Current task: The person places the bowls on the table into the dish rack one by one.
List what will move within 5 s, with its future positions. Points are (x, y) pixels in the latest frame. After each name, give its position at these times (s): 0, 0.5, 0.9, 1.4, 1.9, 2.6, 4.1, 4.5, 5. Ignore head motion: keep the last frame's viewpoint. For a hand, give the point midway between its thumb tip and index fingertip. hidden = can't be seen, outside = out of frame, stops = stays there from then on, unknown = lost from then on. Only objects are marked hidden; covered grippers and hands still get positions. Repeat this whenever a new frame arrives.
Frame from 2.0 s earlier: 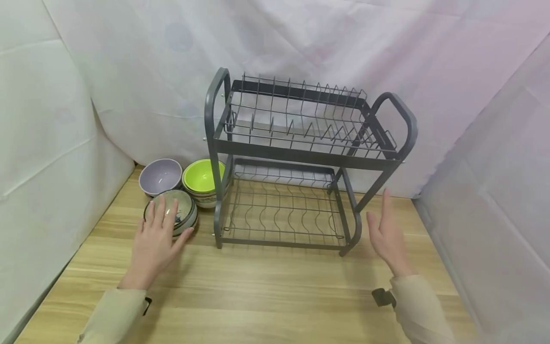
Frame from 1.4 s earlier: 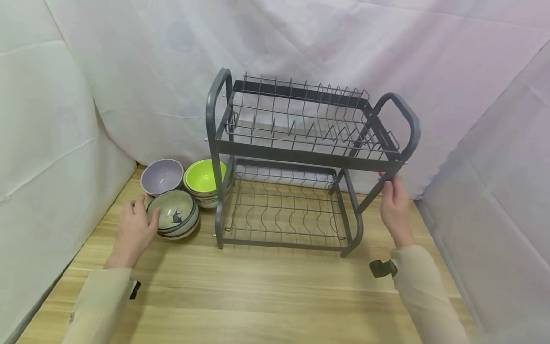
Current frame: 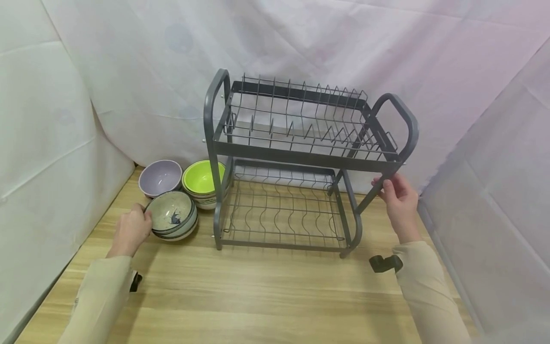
beige ceramic bowl with blue pattern: (169, 212) (167, 211) (159, 209) (165, 225) (186, 244) (222, 261) (268, 264) stops
left hand: (142, 215) (140, 212) (128, 208) (134, 220) (160, 234) (199, 245) (250, 246) stops
right hand: (385, 175) (385, 175) (385, 175) (385, 175) (385, 175) (385, 176) (337, 220) (279, 283) (280, 289)

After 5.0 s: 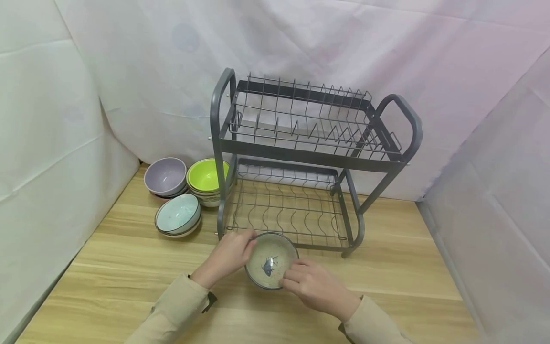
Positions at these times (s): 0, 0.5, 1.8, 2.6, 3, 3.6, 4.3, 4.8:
beige ceramic bowl with blue pattern: (272, 261) (274, 259) (268, 204) (266, 180) (265, 178) (263, 181) (257, 180) (255, 177)
left hand: (256, 242) (260, 238) (221, 211) stops
right hand: (283, 287) (285, 285) (272, 218) (275, 184) (277, 178) (276, 184) (269, 184) (267, 180)

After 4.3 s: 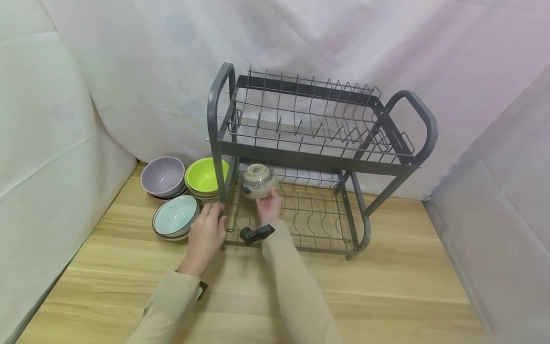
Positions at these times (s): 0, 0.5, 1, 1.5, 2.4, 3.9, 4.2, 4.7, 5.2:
right hand: (271, 185) (269, 180) (267, 174) (267, 176) (266, 180) (403, 198) (414, 185) (394, 182) (395, 182)

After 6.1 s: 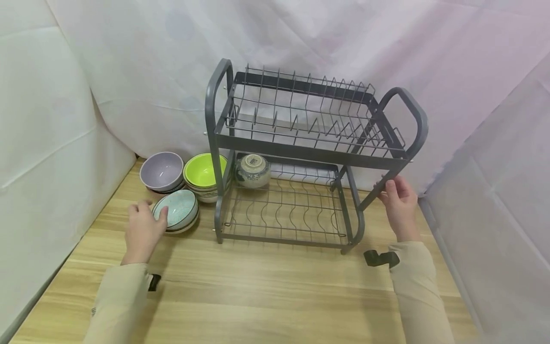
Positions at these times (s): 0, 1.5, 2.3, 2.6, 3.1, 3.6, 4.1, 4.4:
light blue ceramic bowl: (176, 209) (177, 210) (174, 208) (174, 206) (173, 214) (174, 235) (192, 262) (207, 268)
left hand: (153, 207) (149, 218) (144, 206) (144, 199) (146, 206) (150, 224) (172, 247) (187, 253)

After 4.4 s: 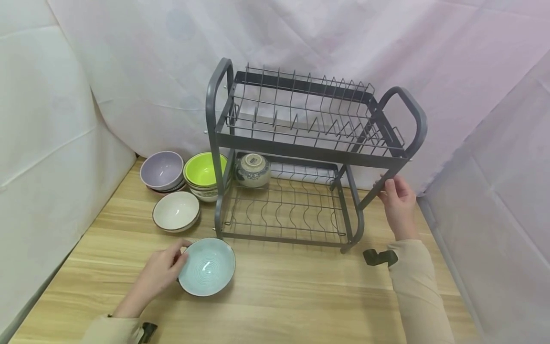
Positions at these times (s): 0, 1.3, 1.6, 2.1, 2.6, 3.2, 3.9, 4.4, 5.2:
light blue ceramic bowl: (207, 267) (262, 267) (268, 264) (270, 260) (272, 260) (272, 256) (285, 225) (291, 198) (296, 181)
left hand: (187, 251) (246, 249) (251, 246) (254, 242) (257, 241) (257, 234) (218, 202) stops
right hand: (386, 176) (385, 177) (376, 192) (293, 264) (283, 287) (282, 285) (293, 245) (306, 207) (309, 183)

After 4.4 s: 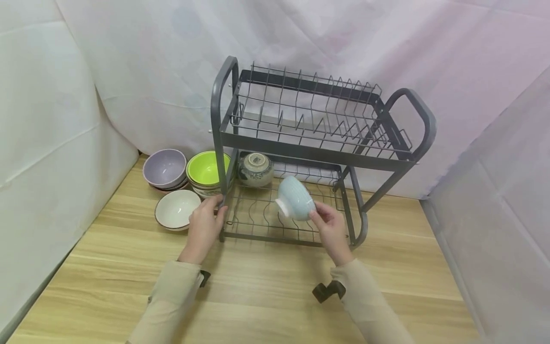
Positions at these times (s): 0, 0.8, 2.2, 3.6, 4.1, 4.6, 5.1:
light blue ceramic bowl: (295, 199) (299, 181) (292, 175) stops
right hand: (309, 208) (313, 184) (303, 181) (301, 178) (301, 182) (305, 180) (321, 188)

